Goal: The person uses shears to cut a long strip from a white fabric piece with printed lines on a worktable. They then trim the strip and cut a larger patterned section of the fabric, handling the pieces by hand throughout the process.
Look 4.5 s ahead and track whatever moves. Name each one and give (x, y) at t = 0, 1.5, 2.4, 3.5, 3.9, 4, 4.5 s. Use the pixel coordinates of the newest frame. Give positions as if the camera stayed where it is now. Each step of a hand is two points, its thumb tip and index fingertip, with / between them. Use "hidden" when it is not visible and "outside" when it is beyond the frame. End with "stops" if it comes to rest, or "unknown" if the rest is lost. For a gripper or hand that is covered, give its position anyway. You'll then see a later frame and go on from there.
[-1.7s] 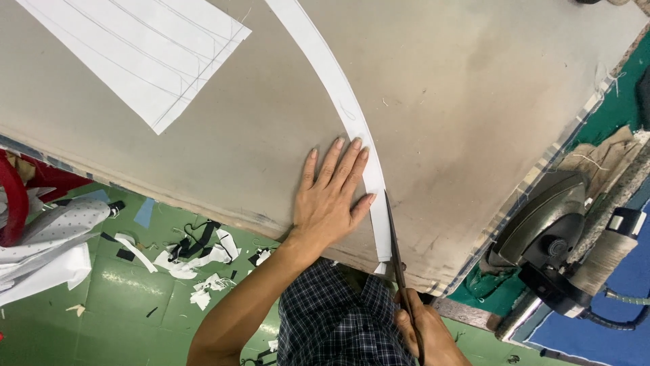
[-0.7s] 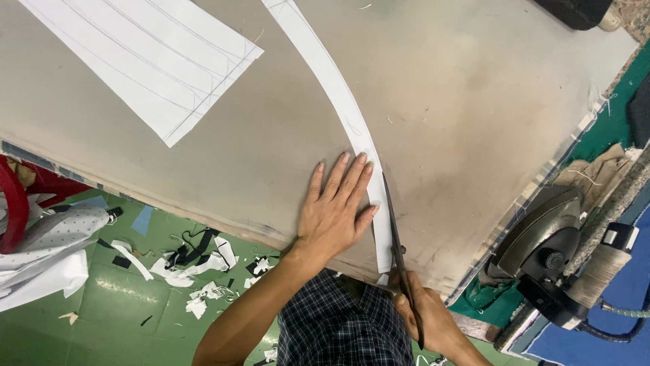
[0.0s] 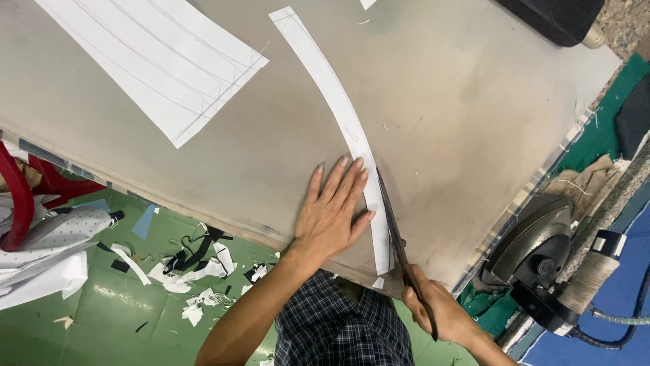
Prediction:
large dark tailor's shears: (398, 245) (395, 228) (387, 197) (392, 188) (380, 169) stops
long curved white fabric strip: (354, 134) (352, 125) (349, 123) (345, 118) (338, 113) stops
left hand: (375, 212)/(367, 168) (357, 143)/(343, 96) (355, 141)/(342, 96) (328, 85)/(309, 34) (324, 80)/(308, 31) stops
right hand: (399, 289)/(393, 280) (395, 268)/(400, 274) (386, 236)/(389, 237) (399, 230)/(404, 236) (380, 209)/(382, 209) (379, 207)/(380, 207) (381, 205)/(388, 209)

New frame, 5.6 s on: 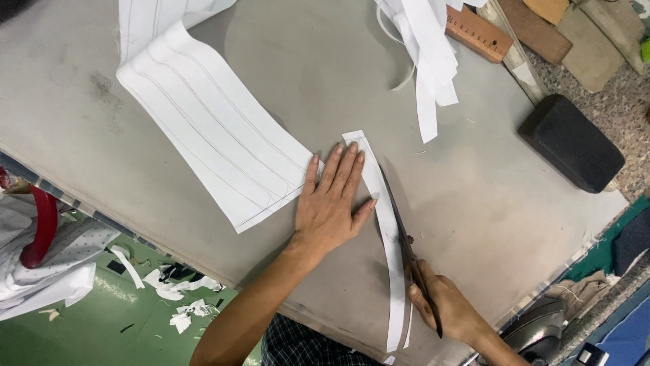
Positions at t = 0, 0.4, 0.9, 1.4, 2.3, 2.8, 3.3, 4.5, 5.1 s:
large dark tailor's shears: (406, 243) (407, 241) (408, 239) (409, 232) (395, 216) (399, 215) (401, 213) (403, 207) (408, 195)
right hand: (407, 287)/(411, 283) (407, 282)/(408, 276) (411, 280)/(415, 279) (415, 276)/(416, 274) (394, 257)/(402, 257) (400, 255)/(405, 252) (403, 253)/(411, 255) (411, 251)/(415, 252) (419, 240)/(423, 238)

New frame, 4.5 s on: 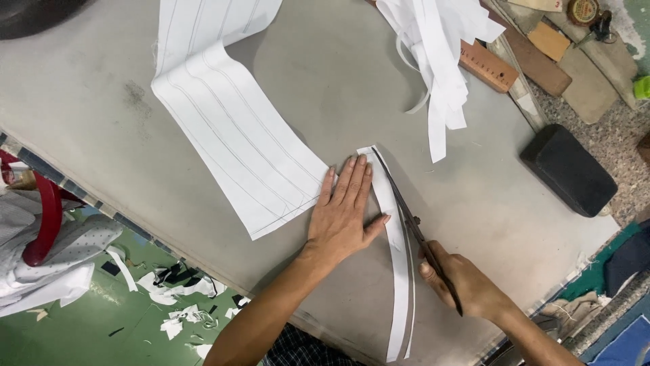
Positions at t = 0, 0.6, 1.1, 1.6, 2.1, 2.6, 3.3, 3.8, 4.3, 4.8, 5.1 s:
large dark tailor's shears: (412, 224) (418, 212) (445, 283) outside outside outside outside outside outside outside outside
long curved white fabric strip: (397, 249) (399, 252) (405, 263) (391, 268) outside outside (464, 319) outside outside outside outside
thin white fabric sliver: hidden (414, 249) (414, 249) (414, 249) (447, 357) (411, 294) stops
left hand: (389, 215)/(370, 165) (390, 216)/(370, 165) (393, 220)/(371, 167) (392, 323)/(403, 310) outside outside outside outside outside outside outside
right hand: (420, 266)/(422, 267) (429, 255)/(430, 253) (433, 326)/(432, 312) outside outside outside outside outside outside outside outside

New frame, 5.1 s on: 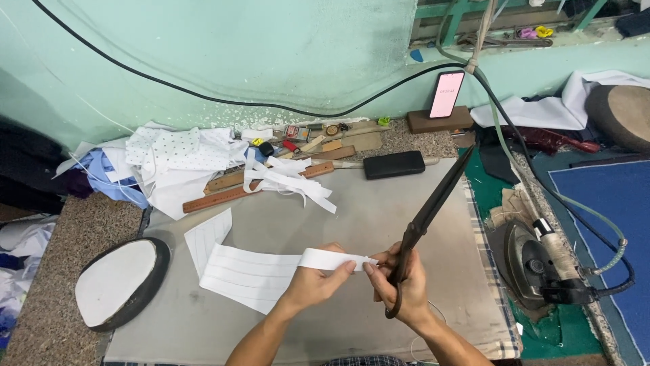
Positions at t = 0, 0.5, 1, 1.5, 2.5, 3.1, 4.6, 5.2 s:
large dark tailor's shears: (414, 230) (363, 277) (356, 273) (358, 275) (356, 267) stops
long curved white fabric strip: (317, 259) (283, 216) (286, 219) (288, 218) (294, 228) stops
left hand: (352, 261)/(356, 269) (317, 213)/(322, 202) (321, 216)/(325, 212) (320, 219)/(328, 213) (326, 224)/(329, 221) stops
right hand: (370, 267)/(388, 257) (374, 319)/(352, 301) (364, 316)/(352, 307) (357, 318)/(356, 316) (345, 319)/(345, 289) (346, 315)/(351, 298) (349, 315)/(351, 301) (351, 312)/(355, 301)

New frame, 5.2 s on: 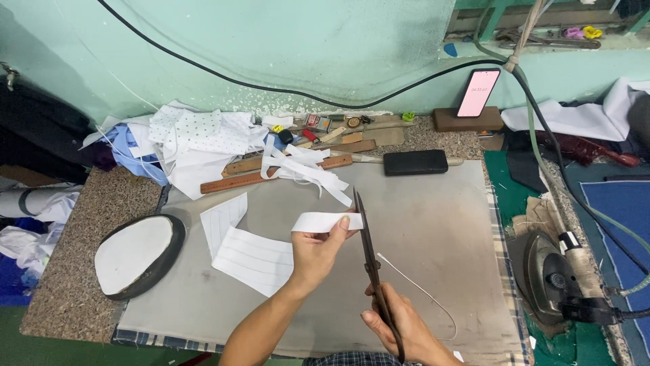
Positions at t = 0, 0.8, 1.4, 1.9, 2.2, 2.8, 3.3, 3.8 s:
large dark tailor's shears: (372, 266) (375, 275) (379, 278) (381, 278) (380, 278) (412, 248) (418, 234) (376, 277)
long curved white fabric strip: (312, 222) (312, 219) (313, 218) (313, 219) (313, 219) (346, 238) (371, 252) (332, 216)
left hand: (346, 221)/(352, 216) (345, 226)/(351, 223) (346, 230)/(350, 230) (347, 231)/(349, 234) (346, 231)/(348, 236) (370, 261)/(372, 265) (377, 265)/(377, 266) (336, 220)/(334, 235)
right hand: (363, 311)/(367, 300) (372, 324)/(365, 301) (378, 329)/(378, 313) (378, 327)/(379, 315) (377, 327)/(380, 315) (382, 298)/(393, 277) (382, 277)/(395, 260) (389, 298)/(367, 306)

